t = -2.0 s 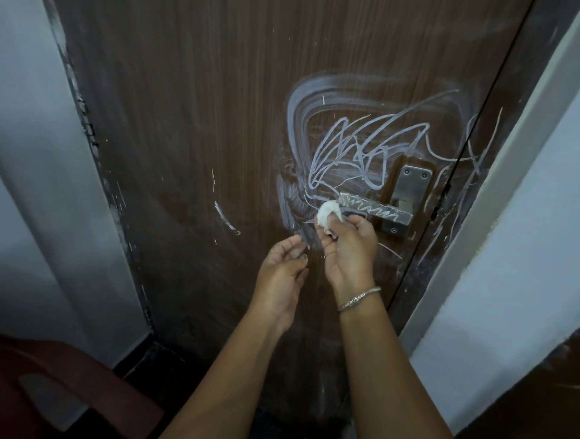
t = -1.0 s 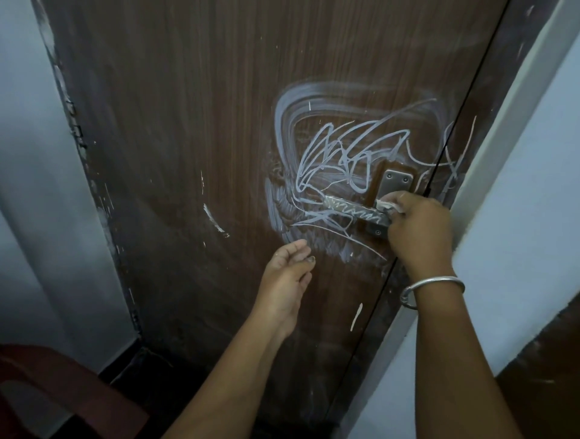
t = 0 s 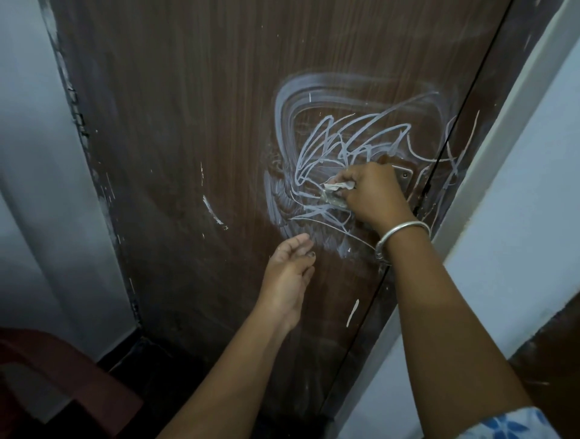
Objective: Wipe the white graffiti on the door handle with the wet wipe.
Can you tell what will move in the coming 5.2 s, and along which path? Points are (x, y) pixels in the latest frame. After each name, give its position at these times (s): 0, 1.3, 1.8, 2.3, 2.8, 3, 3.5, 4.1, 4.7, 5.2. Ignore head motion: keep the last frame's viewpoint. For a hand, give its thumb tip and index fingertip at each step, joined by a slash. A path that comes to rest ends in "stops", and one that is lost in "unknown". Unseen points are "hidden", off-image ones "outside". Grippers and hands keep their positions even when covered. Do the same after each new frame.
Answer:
white wet wipe: (339, 186) (324, 186) (298, 194) (304, 194) (317, 192) (314, 193) (315, 199) (325, 215) (403, 238) (404, 226)
left hand: (310, 259)/(311, 235) (303, 244)/(303, 218) (289, 199)/(291, 188) (308, 196)/(310, 182) (317, 194)/(323, 185) (316, 196)/(320, 186) (314, 201)/(324, 195) (316, 214)/(328, 222) (317, 217)/(327, 181) (308, 222)/(329, 184)
right hand: (342, 191)/(330, 184) (335, 188)/(317, 185) (301, 199)/(298, 192) (309, 228)/(313, 211) (317, 244)/(323, 227) (314, 246)/(320, 229) (312, 231)/(317, 215) (313, 229)/(320, 228) (392, 231)/(403, 219) (396, 219)/(403, 210)

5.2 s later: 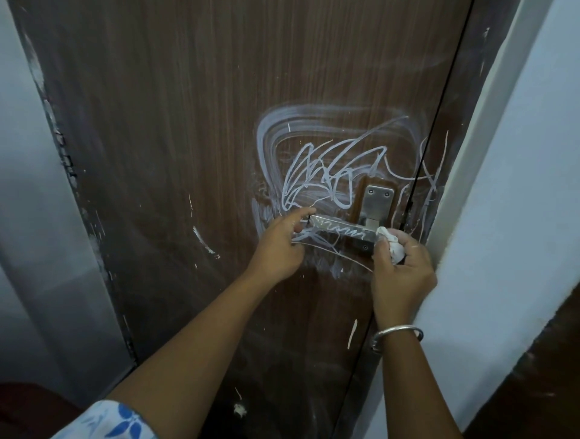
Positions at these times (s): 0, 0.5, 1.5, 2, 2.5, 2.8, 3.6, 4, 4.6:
white wet wipe: (391, 244) (380, 250) (363, 243) (364, 240) (354, 236) (352, 234) (342, 233) (339, 230) (334, 230)
left hand: (298, 247)/(314, 208) (295, 250)/(313, 206) (289, 257)/(312, 206) (293, 253)/(312, 205) (294, 257)/(315, 206) (294, 257)/(314, 205) (295, 258)/(315, 205) (295, 258)/(315, 204) (300, 258)/(314, 206)
right hand: (382, 238)/(388, 229) (372, 241)/(377, 235) (353, 235)/(360, 234) (355, 232)/(360, 232) (344, 232)/(349, 231) (343, 226)/(348, 226) (333, 229)/(336, 227) (330, 226)/(335, 225) (325, 227)/(330, 225)

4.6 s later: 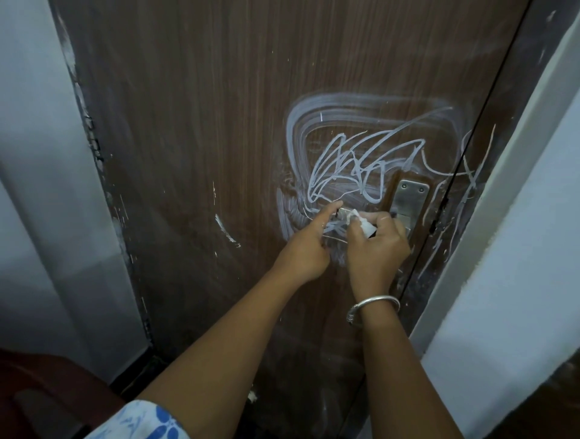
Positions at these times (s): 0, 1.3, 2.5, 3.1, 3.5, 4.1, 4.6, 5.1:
white wet wipe: (363, 224) (341, 212) (398, 217) (354, 213) (388, 231) (399, 205) (422, 215) (391, 202)
left hand: (326, 251)/(344, 198) (321, 257)/(329, 218) (340, 259)/(354, 199) (345, 256)/(361, 198) (341, 262)/(354, 200) (338, 265)/(356, 199) stops
right hand: (354, 220)/(359, 219) (337, 209)/(339, 206) (404, 223)/(404, 207) (355, 228)/(357, 204) (399, 245)/(385, 222) (407, 208)/(409, 199) (425, 215)/(427, 209) (400, 208)/(399, 196)

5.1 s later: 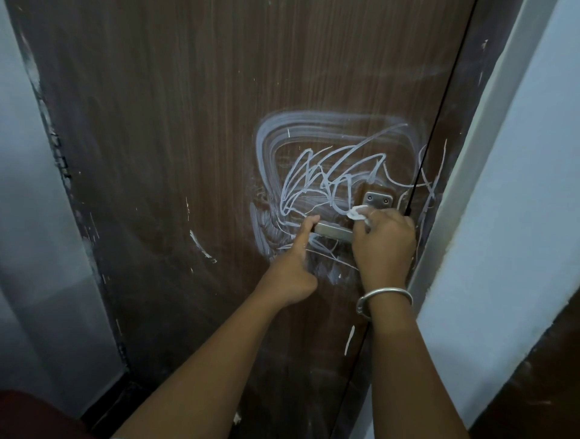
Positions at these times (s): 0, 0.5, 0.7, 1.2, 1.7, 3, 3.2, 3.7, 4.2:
white wet wipe: (358, 214) (378, 224) (380, 249) (384, 239) (356, 219) (353, 234) (343, 221) (357, 207) hidden
left hand: (311, 279)/(323, 211) (311, 279)/(323, 211) (312, 278)/(324, 209) (314, 280)/(323, 210) (309, 286)/(319, 213) (302, 297)/(296, 235) (293, 287)/(289, 227) (296, 283)/(290, 230) (308, 282)/(312, 222)
right hand: (367, 219)/(365, 207) (382, 224)/(385, 219) (383, 244)/(384, 247) (386, 242)/(383, 233) (372, 216)/(362, 208) (369, 242)/(362, 234) (350, 250)/(342, 245) (367, 220)/(363, 199) (334, 218)/(348, 222)

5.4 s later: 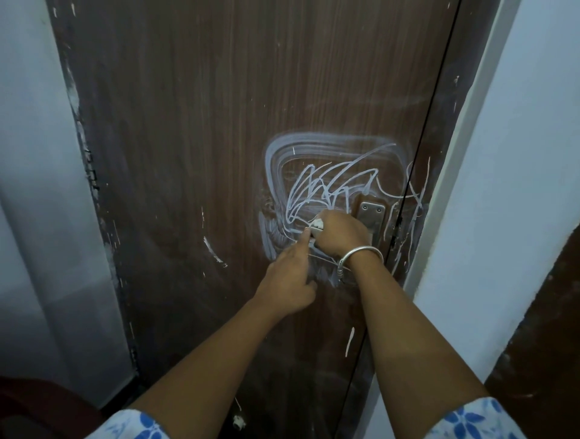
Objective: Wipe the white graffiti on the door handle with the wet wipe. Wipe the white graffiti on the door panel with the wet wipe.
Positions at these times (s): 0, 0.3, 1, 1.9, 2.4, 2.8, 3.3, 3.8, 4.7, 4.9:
white wet wipe: (317, 224) (318, 225) (319, 223) (346, 231) (346, 230) (346, 230) (271, 155) (272, 128) (302, 123) (336, 136)
left hand: (312, 283)/(310, 225) (312, 282)/(309, 226) (315, 282)/(309, 226) (313, 286)/(308, 232) (318, 284)/(315, 226) (312, 273)/(308, 219) (269, 216)/(265, 170) (261, 197)/(257, 150) (284, 184)/(288, 133) (288, 185)/(290, 136)
right hand: (315, 230)/(319, 233) (314, 233)/(320, 236) (310, 229)/(311, 215) (332, 234)/(343, 231) (360, 246)/(346, 227) (360, 240)/(355, 222) (277, 187)/(273, 162) (267, 165)/(273, 132) (292, 164)/(298, 124) (300, 177)/(330, 140)

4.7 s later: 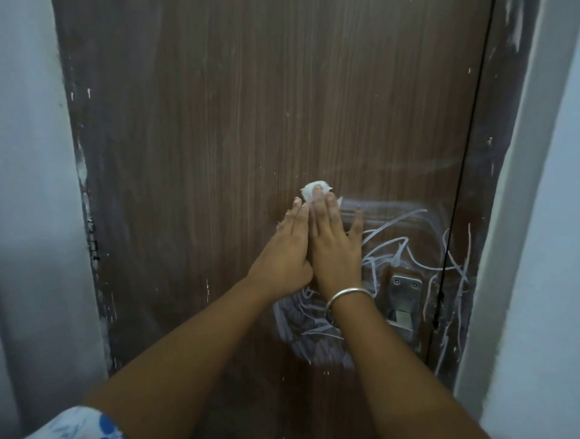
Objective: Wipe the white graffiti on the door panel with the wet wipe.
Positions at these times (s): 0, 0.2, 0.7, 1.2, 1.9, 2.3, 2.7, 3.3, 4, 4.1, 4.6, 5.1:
white wet wipe: (316, 190) (355, 202) (409, 207) (442, 222) (470, 238) (460, 284) (463, 268) (456, 267) (455, 330) (456, 331) (447, 365) (443, 375)
left hand: (300, 258)/(303, 202) (306, 259)/(305, 204) (325, 271)/(332, 205) (343, 280)/(350, 211) (356, 323)/(375, 261) (373, 345)/(386, 294) (375, 341)/(388, 299) (376, 322)/(387, 310) (389, 324)/(388, 307) (388, 324)/(388, 305) (384, 345)/(388, 304) (376, 357)/(388, 304)
right hand: (307, 233)/(312, 192) (317, 247)/(349, 206) (354, 250)/(400, 210) (375, 265)/(429, 227) (406, 272)/(462, 241) (414, 313)/(452, 286) (415, 300)/(451, 270) (404, 297)/(449, 267) (401, 349)/(447, 324) (401, 350)/(446, 324) (390, 386)/(437, 362) (391, 396)/(435, 372)

